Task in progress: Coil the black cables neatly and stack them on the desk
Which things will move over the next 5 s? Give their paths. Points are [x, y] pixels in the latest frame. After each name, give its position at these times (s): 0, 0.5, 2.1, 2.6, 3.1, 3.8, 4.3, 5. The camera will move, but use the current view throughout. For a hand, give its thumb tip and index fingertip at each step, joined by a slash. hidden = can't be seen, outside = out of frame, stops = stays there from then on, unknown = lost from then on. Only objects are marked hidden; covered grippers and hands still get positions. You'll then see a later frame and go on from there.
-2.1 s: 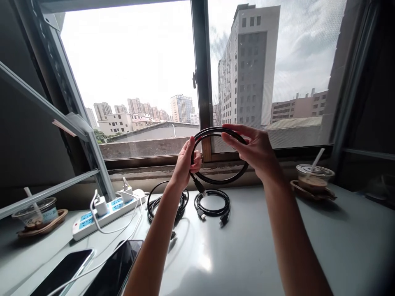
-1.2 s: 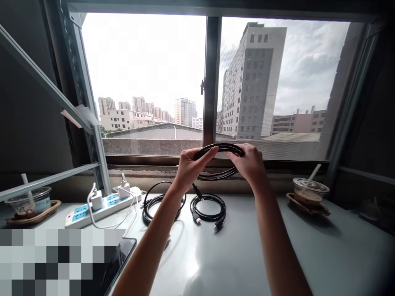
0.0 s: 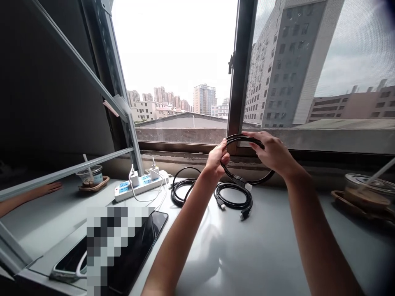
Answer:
black HDMI cable: [247, 160] [261, 164] hidden [238, 191] stops
black HDMI cable: [186, 184] [186, 184] [186, 184] [192, 185] [221, 157] [289, 166] [357, 183] [376, 207]
left hand: [229, 138]/[224, 147] [251, 170]/[241, 160] [209, 186]/[214, 166] [196, 172]/[193, 171] [231, 135]/[231, 133] [212, 191]/[203, 189] [219, 186]/[208, 193] [274, 187]/[268, 211]
right hand: [251, 144]/[243, 134] [263, 149]/[261, 144] unknown

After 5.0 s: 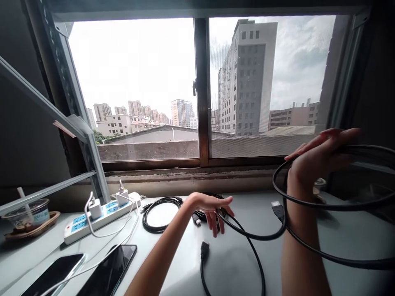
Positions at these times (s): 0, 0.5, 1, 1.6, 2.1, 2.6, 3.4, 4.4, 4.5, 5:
black HDMI cable: [290, 206] [304, 222] [301, 222] [279, 187] [224, 186] [217, 174] [216, 189] [234, 164] [237, 164] [224, 177]
left hand: [236, 197]/[237, 220] [230, 252]/[224, 244] [223, 238]/[227, 232] [205, 174]/[206, 179] [207, 161]/[208, 153] [158, 136]/[152, 127] [189, 174]/[188, 178] [206, 173]/[210, 173] [204, 172]/[206, 164] [203, 165]/[180, 146]
right hand: [357, 131]/[321, 140] outside/[352, 126] [363, 115]/[336, 129] [298, 116]/[272, 131] [218, 155]/[219, 156] [223, 161]/[221, 162] [222, 146]/[210, 162] [259, 128]/[256, 124] [261, 127]/[257, 125] [233, 136]/[228, 137]

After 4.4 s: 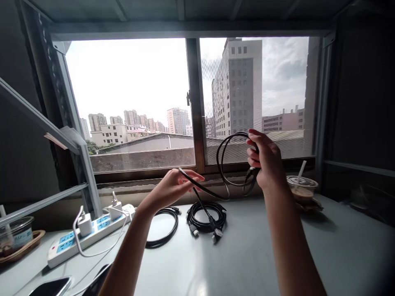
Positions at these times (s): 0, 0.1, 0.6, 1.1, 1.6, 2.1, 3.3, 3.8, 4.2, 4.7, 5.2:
black HDMI cable: [227, 171] [230, 172] [215, 185] [203, 192] [193, 199] [193, 180] [185, 169] [206, 164] [194, 166] [197, 158] [198, 179]
left hand: [201, 181]/[205, 181] [199, 180]/[202, 172] [198, 173]/[175, 155] [194, 166]/[197, 172] [182, 163]/[179, 177] [186, 160]/[181, 170] [180, 163]/[172, 173] [211, 177]/[213, 190] [210, 176]/[220, 194] [180, 156]/[185, 162] [202, 171]/[195, 166]
right hand: [249, 136]/[246, 132] [251, 135]/[247, 133] [224, 144]/[221, 145] [193, 166]/[194, 157] [178, 183]/[190, 167] [198, 166]/[192, 158] [188, 166]/[185, 158] [208, 156]/[204, 150] [201, 164]/[194, 157] [209, 154]/[210, 146] [208, 163]/[204, 163]

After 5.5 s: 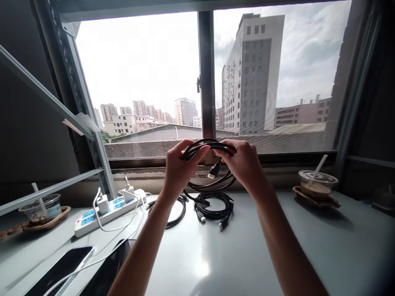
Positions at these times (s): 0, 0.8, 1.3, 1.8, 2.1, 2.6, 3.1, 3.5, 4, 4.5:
black HDMI cable: [209, 166] [212, 176] [199, 182] [210, 179] [217, 150] [214, 158] [220, 185] [218, 202] [219, 202] [221, 204]
left hand: [207, 147]/[200, 156] [200, 146]/[190, 161] [191, 151]/[185, 153] [196, 154]/[197, 147] [201, 151]/[200, 151] [201, 146]/[191, 161] [209, 165]/[207, 178] [208, 194]/[206, 201] [205, 197]/[201, 198] [207, 196]/[206, 199]
right hand: [213, 148]/[215, 154] [213, 158]/[214, 135] [218, 171]/[199, 148] [220, 153]/[213, 138] [238, 135]/[232, 126] [227, 142]/[222, 143] [223, 181]/[224, 182] [223, 201]/[227, 198] [221, 196]/[222, 190] [221, 191]/[221, 190]

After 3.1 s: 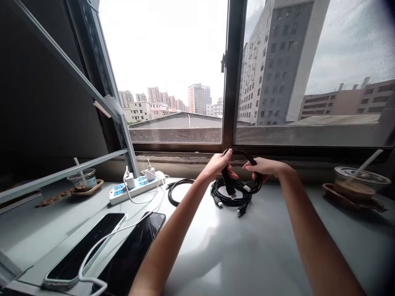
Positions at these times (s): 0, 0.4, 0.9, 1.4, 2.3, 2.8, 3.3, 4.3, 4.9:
black HDMI cable: [239, 173] [234, 189] stops
left hand: [231, 151]/[229, 164] [225, 181]/[222, 187] [221, 183]/[217, 184] [224, 183]/[222, 185] [230, 193]/[227, 177] [231, 192]/[226, 178] [226, 189]/[225, 179] [208, 186]/[206, 183] [238, 192]/[235, 182]
right hand: [244, 169]/[243, 170] [241, 189]/[245, 187] [238, 184]/[238, 179] [238, 179]/[237, 179] [244, 177]/[242, 177] [241, 181]/[239, 178] [240, 182]/[239, 180] [244, 176]/[242, 176] [241, 175]/[241, 173]

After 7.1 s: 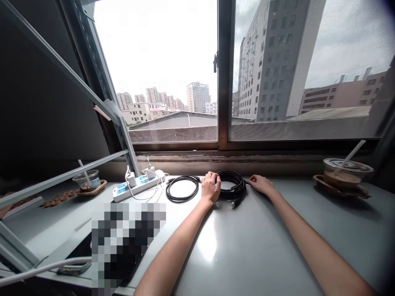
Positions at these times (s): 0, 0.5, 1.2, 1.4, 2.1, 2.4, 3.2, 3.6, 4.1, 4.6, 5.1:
thin black cable: [183, 189] [183, 189] [179, 179] [184, 164] [218, 158] [266, 142] [264, 135] [246, 140] [230, 149] [236, 147] [255, 137]
left hand: [218, 177]/[219, 179] [202, 177]/[201, 175] [191, 163]/[183, 159] [182, 149]/[175, 143] [209, 133]/[211, 124] [195, 132]/[196, 120] [183, 107]/[183, 104] [178, 107]/[181, 105] [166, 103]/[180, 98] [183, 94]/[216, 102] [217, 110]/[222, 113]
right hand: [248, 181]/[250, 182] [248, 179]/[250, 182] [250, 175]/[251, 178] [253, 156]/[253, 160] [204, 137]/[202, 147] [321, 102]/[308, 107] [334, 86]/[296, 91] [301, 93]/[281, 90] [250, 120]/[246, 111] unknown

